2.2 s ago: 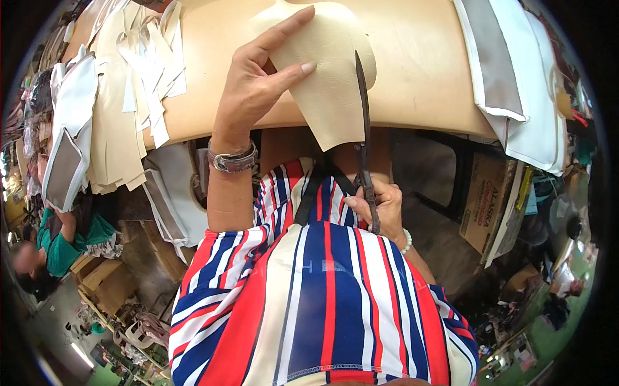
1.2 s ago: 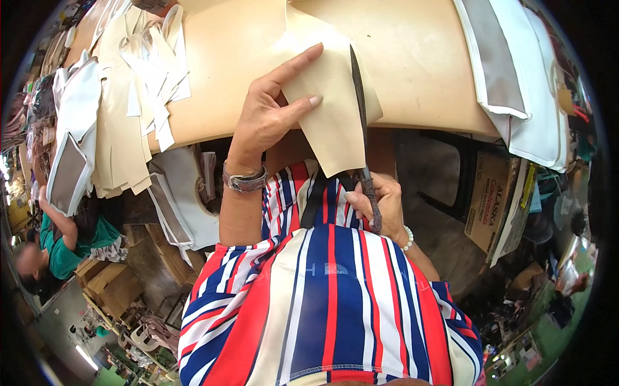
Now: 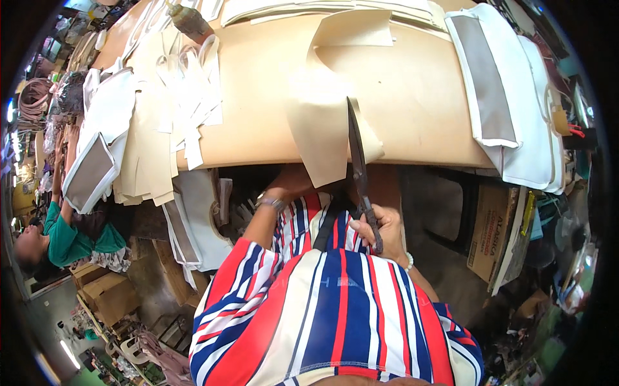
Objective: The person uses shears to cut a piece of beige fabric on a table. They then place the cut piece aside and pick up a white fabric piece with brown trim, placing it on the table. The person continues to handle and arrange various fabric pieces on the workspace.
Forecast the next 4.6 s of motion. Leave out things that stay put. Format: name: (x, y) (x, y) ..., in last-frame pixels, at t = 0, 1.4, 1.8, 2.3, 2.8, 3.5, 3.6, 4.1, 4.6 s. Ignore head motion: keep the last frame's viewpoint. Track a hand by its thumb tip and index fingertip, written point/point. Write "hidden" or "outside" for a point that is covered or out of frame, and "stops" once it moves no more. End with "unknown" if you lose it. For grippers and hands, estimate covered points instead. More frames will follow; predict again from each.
large metal shears: (360, 174) (391, 182) (391, 173) (388, 176) (385, 178) (384, 171) (383, 169) (381, 170) (378, 173)
beige fabric panel: (322, 111) (363, 114) (364, 119) (361, 118) (358, 118) (358, 115) (357, 114) (355, 114) (351, 115)
left hand: (319, 185)/(320, 170) (370, 98)/(350, 45) (369, 107)/(354, 56) (366, 112)/(353, 60) (364, 116)/(353, 67) (361, 133)/(356, 83) (361, 137)/(358, 89) (358, 145)/(356, 97) (362, 104)/(355, 68)
right hand: (349, 223)/(364, 230) (365, 238)/(379, 230) (364, 225)/(376, 220) (362, 220)/(374, 223) (360, 219)/(375, 226) (360, 219)/(373, 221) (360, 215)/(373, 217) (359, 210)/(372, 221) (358, 217)/(371, 225)

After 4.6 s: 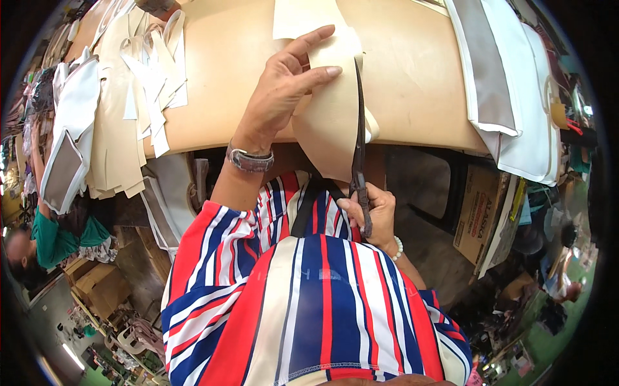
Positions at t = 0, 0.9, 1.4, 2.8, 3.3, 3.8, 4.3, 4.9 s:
large metal shears: (360, 152) (360, 151) (358, 150) (354, 146) (355, 138) (354, 140) (352, 136) (350, 131)
beige fabric panel: (327, 89) (326, 84) (328, 79) (320, 70) (324, 73) (323, 72) (323, 67) (323, 62)
left hand: (339, 77)/(333, 36) (342, 103)/(348, 65) (336, 88)/(319, 37) (318, 85)/(297, 42) (321, 97)/(302, 48) (319, 102)/(301, 56) (320, 115)/(307, 66) (319, 123)/(305, 76)
right hand: (337, 201)/(353, 209) (335, 199)/(352, 207) (335, 199)/(351, 210) (331, 196)/(348, 207) (332, 191)/(348, 201) (332, 188)/(346, 200) (329, 187)/(344, 198) (326, 178)/(342, 195)

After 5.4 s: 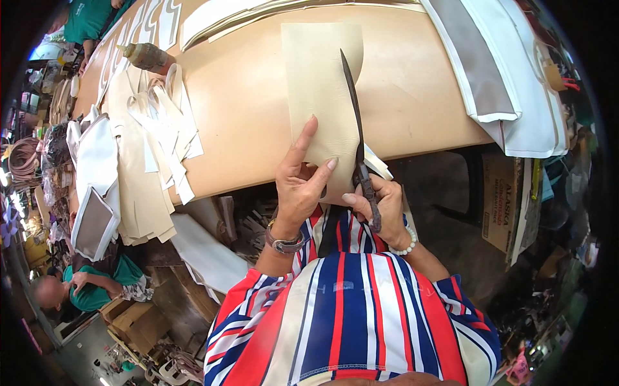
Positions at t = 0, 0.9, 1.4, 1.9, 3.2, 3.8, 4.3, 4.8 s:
large metal shears: (360, 150) (355, 144) (357, 152) (360, 149) (353, 33) (396, 25) (401, 28) (434, 22)
beige fabric panel: (324, 101) (309, 104) (309, 120) (312, 127) (315, 79) (96, 188) (127, 148) (133, 184)
left hand: (331, 164)/(312, 119) (281, 109)/(271, 76) (324, 93)/(319, 59) (330, 105)/(324, 67) (327, 69)/(316, 36) (87, 157)/(67, 134) (146, 122)/(126, 114) (168, 112)/(150, 103)
right hand: (341, 196)/(359, 206) (342, 192)/(355, 201) (346, 205)/(360, 210) (343, 198)/(360, 201) (336, 60)/(348, 74) (433, 44)/(401, 59) (437, 46)/(408, 60) (430, 37)/(429, 53)

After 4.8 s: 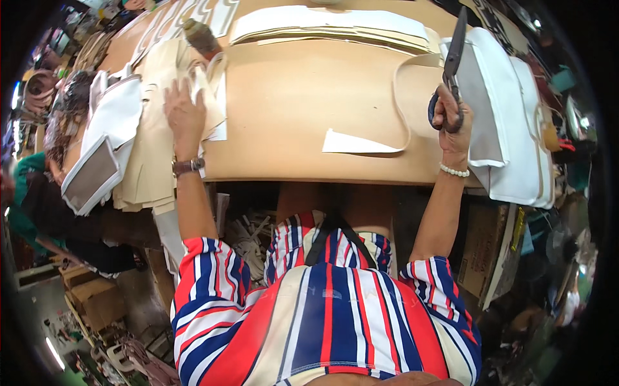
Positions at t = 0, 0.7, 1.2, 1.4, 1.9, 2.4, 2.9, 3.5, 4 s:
large metal shears: (450, 77) (459, 107) (461, 110) (463, 110) (463, 112) (463, 111) (446, 97) (422, 104) (409, 111)
thin beige and white fabric strip: (399, 130) (375, 108) (121, 112) (180, 84) (204, 91) (206, 116) hidden hidden hidden
left hand: (200, 94)/(187, 80) (358, 76)/(367, 64) (113, 75)/(119, 63) (168, 61)/(162, 55) (237, 102)/(220, 85) (173, 108)/(166, 95) (214, 106)/(196, 96) (227, 112)/(208, 103) (229, 115)/(214, 106)
right hand: (444, 89)/(440, 102) (446, 115)/(445, 125) (450, 116)/(449, 128) (451, 115)/(450, 128) (454, 117)/(452, 129) (454, 117)/(452, 125) (431, 116)/(434, 124) (429, 137)/(434, 130) (408, 151)/(414, 140)

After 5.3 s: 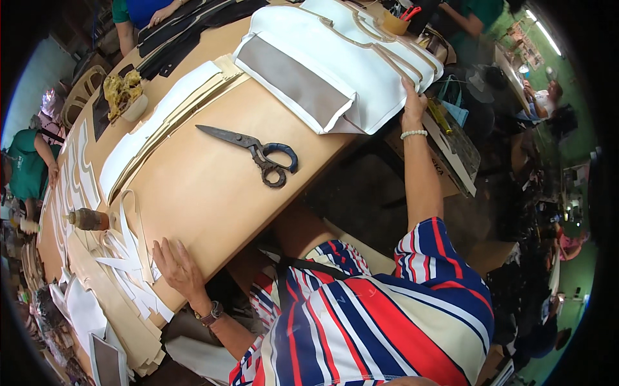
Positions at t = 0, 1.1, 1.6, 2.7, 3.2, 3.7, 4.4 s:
white fabric bags with brown trim: (334, 68) outside (201, 114) (239, 361) (242, 364) (246, 369) outside
left hand: (177, 245)/(163, 240) (177, 190)/(188, 169) (127, 283)/(126, 235) outside/(268, 383) outside/(270, 385) outside outside

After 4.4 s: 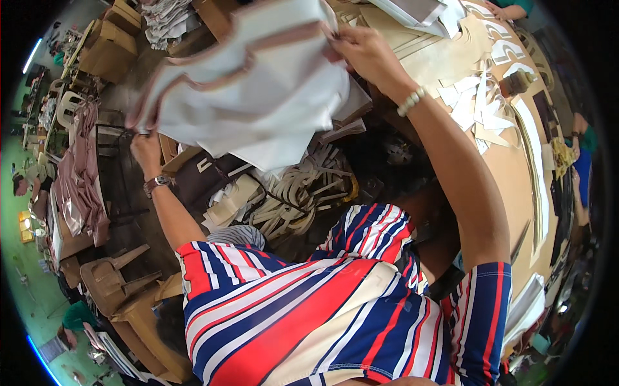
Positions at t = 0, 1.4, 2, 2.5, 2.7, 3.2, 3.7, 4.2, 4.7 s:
white fabric bags with brown trim: (247, 87) (317, 106) stops
white fabric bags with brown trim: (524, 309) (524, 309) (502, 322) (505, 322) (520, 329) (545, 321) (535, 303) (443, 205) (241, 65)
left hand: (155, 129)/(146, 136) (433, 156)/(433, 122) (477, 212)/(501, 199) (476, 209)/(496, 198) (477, 210)/(497, 199) (508, 233)/(511, 212) (534, 182)/(533, 200) (272, 125)/(292, 106) (184, 120)/(191, 112)
right hand: (332, 40)/(331, 45) (510, 290)/(520, 292) (477, 366)/(474, 361) (496, 374)/(496, 370) (522, 377)/(524, 373) unknown

